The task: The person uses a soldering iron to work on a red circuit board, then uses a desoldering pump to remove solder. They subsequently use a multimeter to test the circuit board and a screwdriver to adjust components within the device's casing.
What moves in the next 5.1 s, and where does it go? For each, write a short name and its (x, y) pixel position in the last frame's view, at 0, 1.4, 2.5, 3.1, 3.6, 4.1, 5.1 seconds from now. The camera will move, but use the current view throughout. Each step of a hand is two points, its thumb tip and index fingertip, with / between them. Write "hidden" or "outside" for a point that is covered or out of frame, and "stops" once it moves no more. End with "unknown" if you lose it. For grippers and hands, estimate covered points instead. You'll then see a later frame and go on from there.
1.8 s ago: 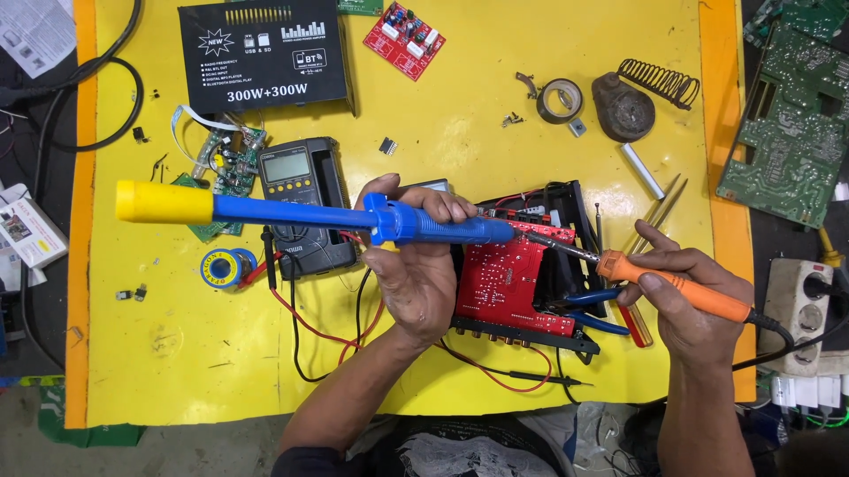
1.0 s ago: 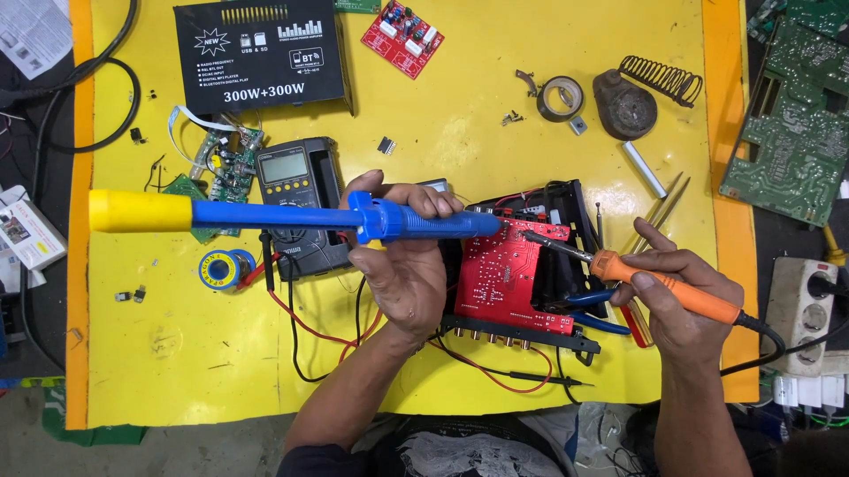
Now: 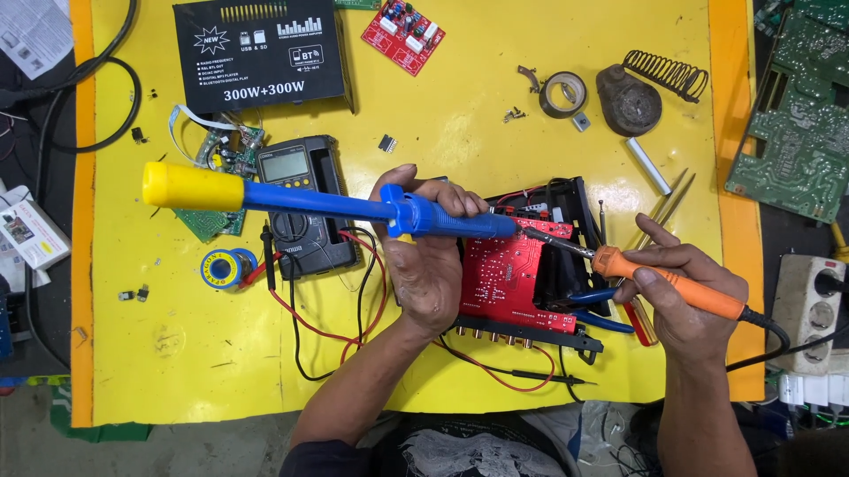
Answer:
blue and yellow desoldering pump: (363, 209) (496, 315) (346, 188) (362, 184) (265, 232) (558, 363) (353, 231)
orange soldering iron: (633, 269) (742, 285) (619, 285) (621, 286) (792, 302) (583, 335) (615, 298)
left hand: (396, 249)/(412, 177) (467, 330)/(477, 307) (371, 218)/(389, 158) (389, 217)/(406, 158) (418, 309)/(357, 185) (529, 370)/(533, 374) (384, 269)/(407, 201)
right hand: (640, 269)/(633, 256) (746, 330)/(751, 287) (621, 294)/(624, 270) (621, 292)/(622, 272) (808, 357)/(808, 304) (600, 390)/(588, 332) (620, 307)/(622, 282)

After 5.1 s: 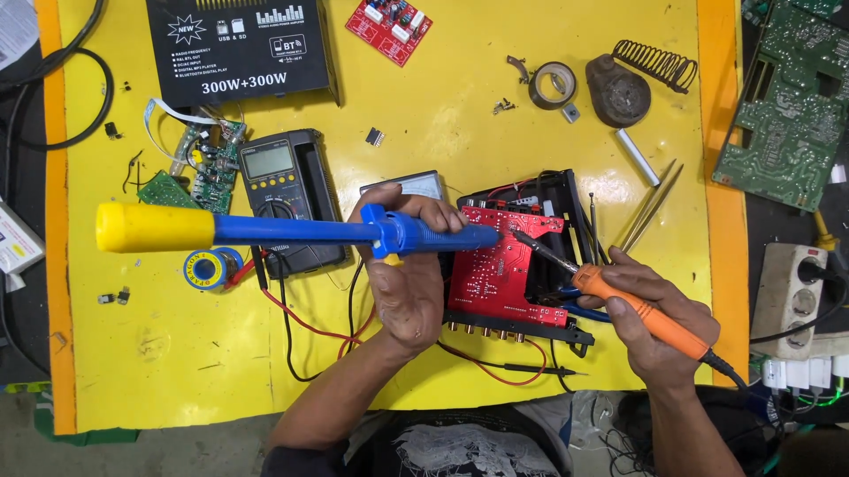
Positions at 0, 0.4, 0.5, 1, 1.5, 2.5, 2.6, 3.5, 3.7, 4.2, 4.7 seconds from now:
blue and yellow desoldering pump: (342, 232) (336, 233) (331, 232) (337, 220) (347, 218) (493, 338) (471, 282) (334, 230) (333, 231) (338, 228) (351, 225)
orange soldering iron: (608, 291) (606, 293) (607, 290) (607, 290) (610, 295) (731, 305) (700, 295) (608, 292) stops
left hand: (376, 271)/(397, 199) (368, 270)/(390, 198) (363, 269)/(386, 197) (369, 255)/(392, 191) (382, 253)/(398, 204) (466, 360)/(470, 336) (444, 336)/(449, 299) (374, 263)/(387, 198) (370, 263)/(386, 198) (373, 259)/(394, 197) (391, 254)/(396, 211)
right hand: (612, 300)/(614, 276) (609, 303)/(610, 282) (610, 300)/(612, 277) (609, 300)/(611, 277) (619, 304)/(623, 283) (734, 312)/(716, 274) (702, 317)/(714, 288) (608, 300)/(613, 278) (607, 300)/(614, 277) (609, 300)/(613, 278) (618, 303)/(620, 281)

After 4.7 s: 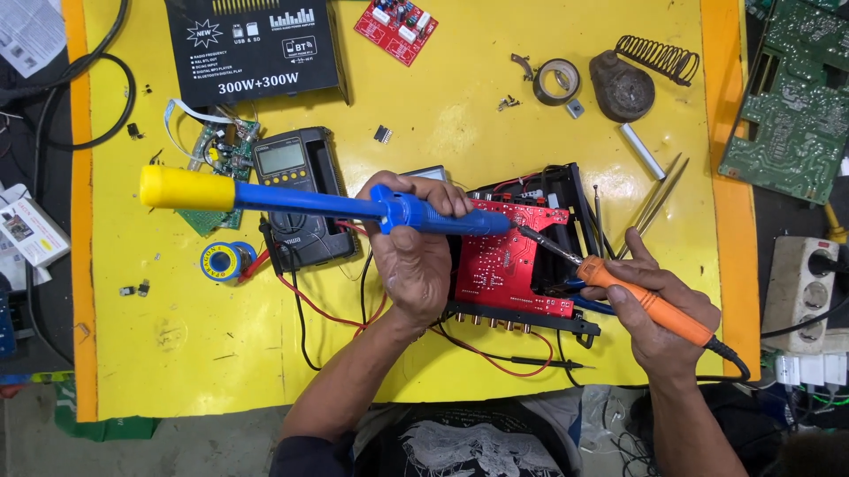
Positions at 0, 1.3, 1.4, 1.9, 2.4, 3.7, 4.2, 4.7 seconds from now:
blue and yellow desoldering pump: (358, 208) (250, 241) (200, 253) (416, 242) (407, 234) (209, 203) (175, 189) (199, 209)
orange soldering iron: (613, 284) (714, 308) (682, 305) (601, 302) (605, 287) (766, 114) (745, 94) (728, 93)
left hand: (397, 233)/(401, 195) (341, 266)/(344, 201) (233, 261)/(288, 196) (434, 256)/(409, 218) (430, 252)/(413, 222) (222, 220)/(166, 186) (188, 206)/(131, 174) (258, 190)/(195, 165)
right hand: (620, 289)/(623, 268) (718, 354)/(735, 316) (672, 336)/(690, 305) (580, 321)/(590, 303) (606, 300)/(611, 286) (770, 109)/(764, 102) (755, 89)/(747, 77) (620, 259)/(617, 246)

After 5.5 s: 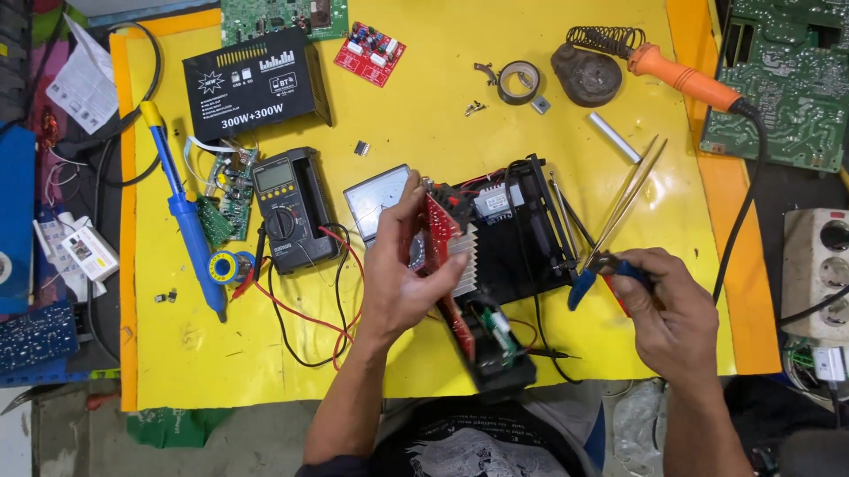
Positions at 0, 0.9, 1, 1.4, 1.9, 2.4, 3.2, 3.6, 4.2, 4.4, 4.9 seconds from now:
red amplifier circuit board with black panel: (454, 278) (432, 289) (430, 289) (424, 286) (425, 292) (419, 288) (423, 285) (435, 284) (430, 290) (433, 292) (434, 298)
blue-handled cutting pliers: (604, 270) (496, 261) (515, 261) (499, 296) (510, 309) (521, 295) (507, 285) stops
long metal tweezers: (627, 196) (627, 196) (627, 196) (627, 196) (627, 196) (627, 196) (627, 196) (629, 191) (590, 355) (493, 345) (474, 320)
left hand: (464, 258)/(423, 191) (404, 257)/(454, 227) (399, 254)/(457, 226) (384, 255)/(452, 221) (387, 268)/(453, 228) (385, 263)/(452, 225) (384, 256)/(449, 216) (401, 263)/(440, 215) (391, 267)/(443, 223) (390, 274)/(441, 220) (391, 284)/(443, 225)
right hand: (613, 282)/(614, 258) (501, 273)/(506, 218) (514, 271)/(529, 224) (489, 305)/(516, 268) (502, 336)/(512, 288) (511, 313)/(536, 275) (593, 255)/(602, 250) (588, 259)/(603, 244) (558, 408)/(545, 397) (526, 407)/(529, 365) (503, 373)/(511, 347)

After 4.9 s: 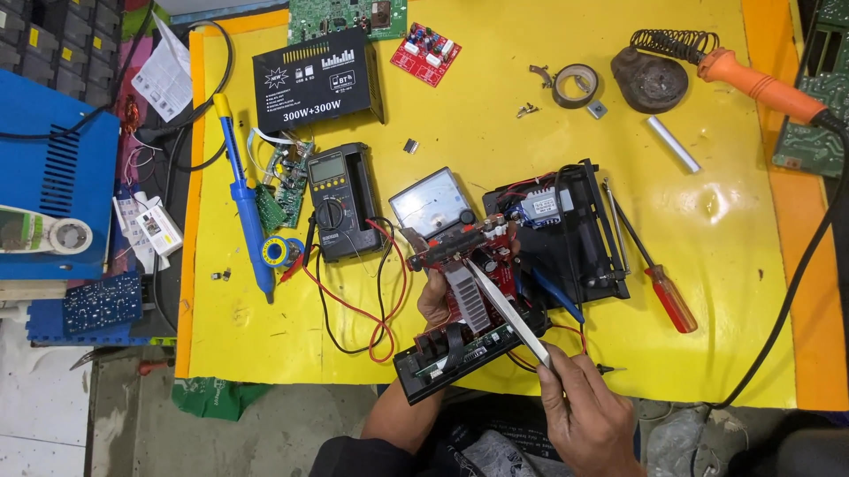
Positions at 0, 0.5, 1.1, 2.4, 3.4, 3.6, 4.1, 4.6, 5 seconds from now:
long metal tweezers: (513, 318) (509, 308) (501, 307) (503, 299) stops
left hand: (434, 274)/(488, 221) (436, 272)/(435, 217) (435, 267)/(482, 214) stops
right hand: (539, 374)/(549, 349) (535, 365)/(541, 337) (519, 357)/(537, 340) (520, 357)/(532, 346) (518, 354)/(538, 350) (519, 352)/(541, 349) (515, 348)/(536, 349) (514, 345)/(539, 347) (518, 349)/(531, 347)

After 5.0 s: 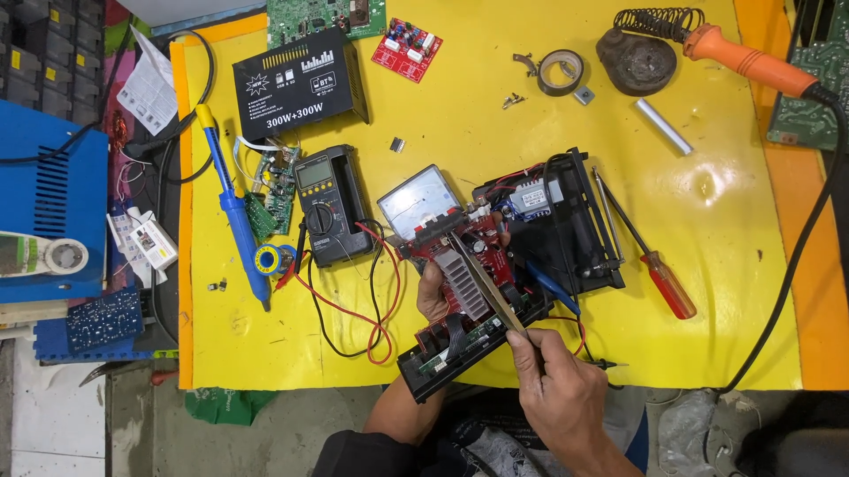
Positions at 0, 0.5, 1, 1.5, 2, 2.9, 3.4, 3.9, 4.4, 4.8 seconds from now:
red amplifier circuit board with black panel: (468, 282) (466, 282) (465, 283) (468, 282) (461, 290) (492, 255) (510, 236) (544, 216) (518, 249) (517, 237)
long metal tweezers: (495, 294) (489, 294) (491, 294) (493, 295) (667, 242) (626, 202) stops
metal utility knife with black knob: hidden hidden hidden hidden hidden hidden (410, 244) (431, 250) (308, 241) (311, 207)
left hand: (428, 266)/(472, 214) (426, 265)/(476, 216) (424, 264)/(478, 218) (430, 263)/(480, 216) (423, 259)/(491, 226) (440, 212)/(498, 212) (414, 310)/(418, 299) (468, 278)/(438, 271) (331, 268)/(329, 271) (254, 293)/(261, 251)
right hand: (512, 346)/(526, 342) (514, 342)/(505, 361) (517, 343)/(503, 363) (518, 352)/(514, 359) (674, 305)/(684, 299) (532, 259)/(524, 273) (554, 234)/(543, 244) (587, 235)/(576, 235) (559, 253)/(552, 257) (553, 247)/(556, 232)

